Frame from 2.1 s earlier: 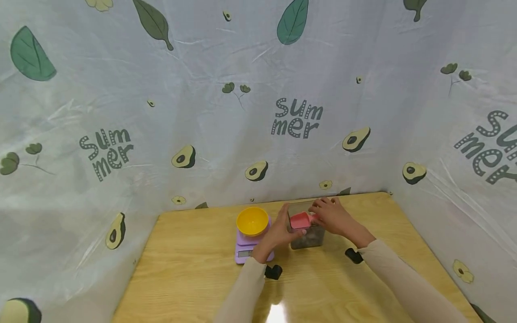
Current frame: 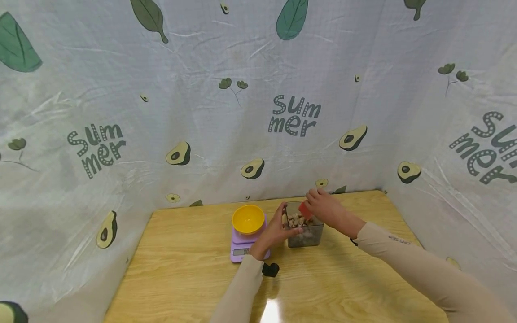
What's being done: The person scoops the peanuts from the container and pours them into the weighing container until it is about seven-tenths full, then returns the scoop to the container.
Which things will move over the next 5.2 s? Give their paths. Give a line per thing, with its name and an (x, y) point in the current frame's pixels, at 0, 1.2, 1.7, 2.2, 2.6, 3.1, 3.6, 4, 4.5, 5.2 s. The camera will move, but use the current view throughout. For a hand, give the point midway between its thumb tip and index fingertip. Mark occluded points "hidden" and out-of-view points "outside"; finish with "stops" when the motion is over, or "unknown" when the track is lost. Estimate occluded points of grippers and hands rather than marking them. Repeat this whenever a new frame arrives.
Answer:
pink plastic scoop: (306, 210) (305, 215) (304, 217) (303, 215) (305, 215) (309, 212) (310, 205) (295, 202) (266, 207) (260, 211)
left hand: (290, 214) (290, 215) (290, 215) (289, 215) (289, 215) (290, 216) (283, 209) (256, 207) (241, 219) (239, 221)
right hand: (310, 204) (307, 211) (304, 212) (304, 213) (310, 213) (317, 210) (318, 203) (302, 201) (273, 204) (264, 205)

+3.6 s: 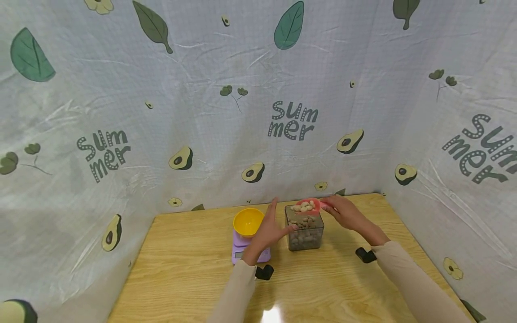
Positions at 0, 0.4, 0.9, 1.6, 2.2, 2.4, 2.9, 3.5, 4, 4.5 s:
pink plastic scoop: (309, 207) (295, 204) (267, 209) (260, 213) (279, 205) (288, 203) (306, 205) (308, 214) (304, 219) (303, 220)
left hand: (283, 211) (256, 209) (242, 222) (240, 224) (244, 212) (253, 209) (279, 211) (290, 216) stops
right hand: (317, 205) (301, 203) (273, 207) (265, 207) (287, 205) (297, 203) (314, 204) (314, 209) (306, 212) (304, 214)

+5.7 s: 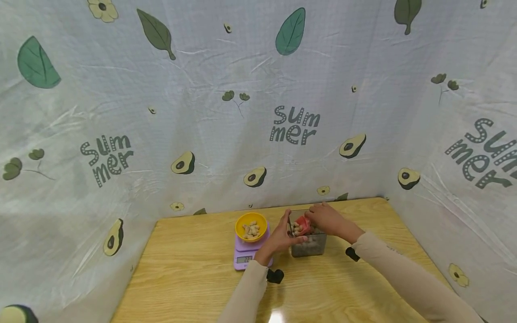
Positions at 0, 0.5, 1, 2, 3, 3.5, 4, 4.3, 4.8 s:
pink plastic scoop: (304, 224) (304, 220) (305, 219) (313, 213) (280, 207) (267, 212) (263, 216) (263, 219) (263, 210)
left hand: (294, 222) (294, 222) (294, 222) (293, 222) (249, 215) (245, 224) (243, 229) unknown
right hand: (306, 221) (307, 217) (309, 216) (321, 212) (288, 207) (273, 211) (268, 212) (265, 214) (267, 207)

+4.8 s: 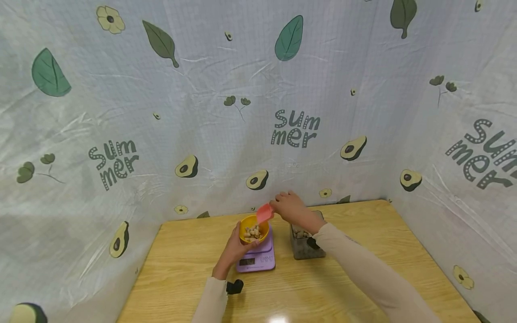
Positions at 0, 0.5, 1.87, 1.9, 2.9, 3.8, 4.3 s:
pink plastic scoop: (265, 213) (275, 214) (314, 221) (314, 221) (312, 229) (307, 232) (305, 228)
left hand: (245, 231) (243, 227) (295, 223) stops
right hand: (269, 210) (282, 213) (322, 216) (322, 217) (314, 226) (309, 231) (306, 227)

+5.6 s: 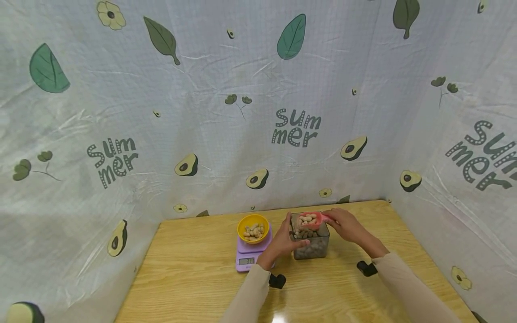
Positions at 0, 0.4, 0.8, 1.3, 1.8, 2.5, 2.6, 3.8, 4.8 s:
pink plastic scoop: (311, 220) (314, 211) (307, 207) (291, 205) (277, 208) (265, 221) (265, 221) (274, 213) (306, 209)
left hand: (296, 226) (293, 221) (278, 215) (255, 214) (243, 223) (244, 230) (244, 230) (243, 226) (274, 217)
right hand: (319, 218) (322, 211) (315, 207) (299, 205) (283, 207) (268, 218) (268, 218) (279, 213) (313, 210)

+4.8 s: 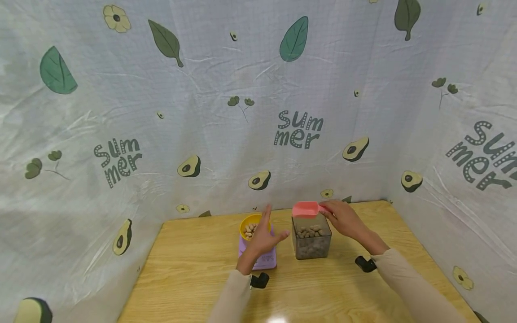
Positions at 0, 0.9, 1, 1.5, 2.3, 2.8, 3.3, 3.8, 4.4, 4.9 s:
pink plastic scoop: (307, 209) (315, 222) (316, 222) (314, 225) (308, 229) (307, 228) (305, 222) (307, 220) (312, 217) (311, 211)
left hand: (276, 217) (297, 225) (296, 225) (296, 225) (295, 225) (296, 225) (296, 225) (296, 225) (296, 225) (286, 221)
right hand: (314, 210) (322, 217) (321, 216) (316, 218) (311, 225) (310, 223) (306, 220) (312, 218) (319, 217) (319, 211)

